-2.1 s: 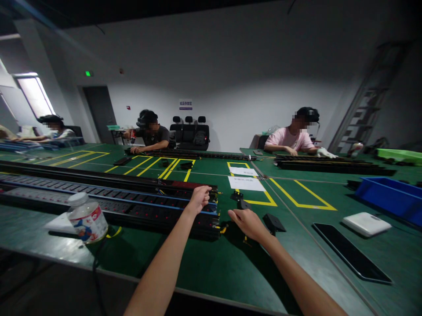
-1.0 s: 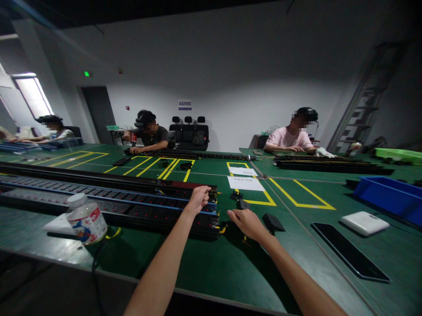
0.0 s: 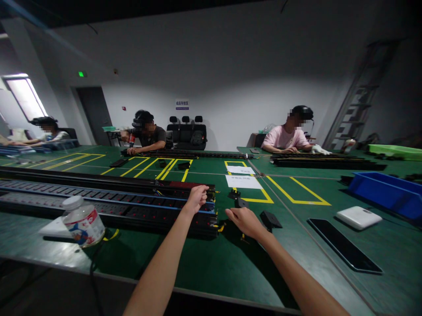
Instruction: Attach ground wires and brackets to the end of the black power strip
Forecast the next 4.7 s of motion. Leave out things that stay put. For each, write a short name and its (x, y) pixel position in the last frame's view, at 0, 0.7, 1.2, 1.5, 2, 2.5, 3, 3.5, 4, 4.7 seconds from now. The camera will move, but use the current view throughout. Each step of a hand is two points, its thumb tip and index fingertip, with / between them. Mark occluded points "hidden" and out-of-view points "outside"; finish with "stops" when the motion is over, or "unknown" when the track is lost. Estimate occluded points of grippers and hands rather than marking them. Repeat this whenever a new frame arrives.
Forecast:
right hand: (227, 211)/(234, 222) (227, 210)/(235, 222) (227, 210)/(234, 222) (227, 210)/(234, 222) (227, 210)/(234, 222) (227, 210)/(232, 219) (227, 217)/(219, 213) (243, 200)/(241, 201) (241, 206)/(244, 213) (243, 198)/(245, 208)

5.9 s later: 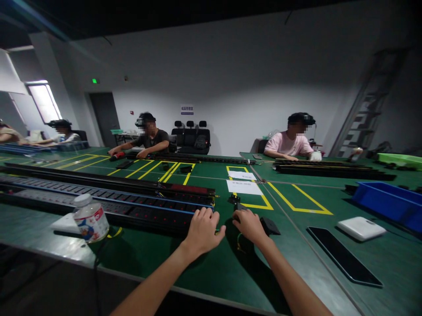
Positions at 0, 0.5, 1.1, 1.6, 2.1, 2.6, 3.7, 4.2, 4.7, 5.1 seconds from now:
left hand: (222, 228)/(217, 225) (220, 232)/(217, 230) (220, 231)/(217, 231) (218, 230)/(217, 231) (218, 229)/(216, 233) (218, 229)/(214, 238) stops

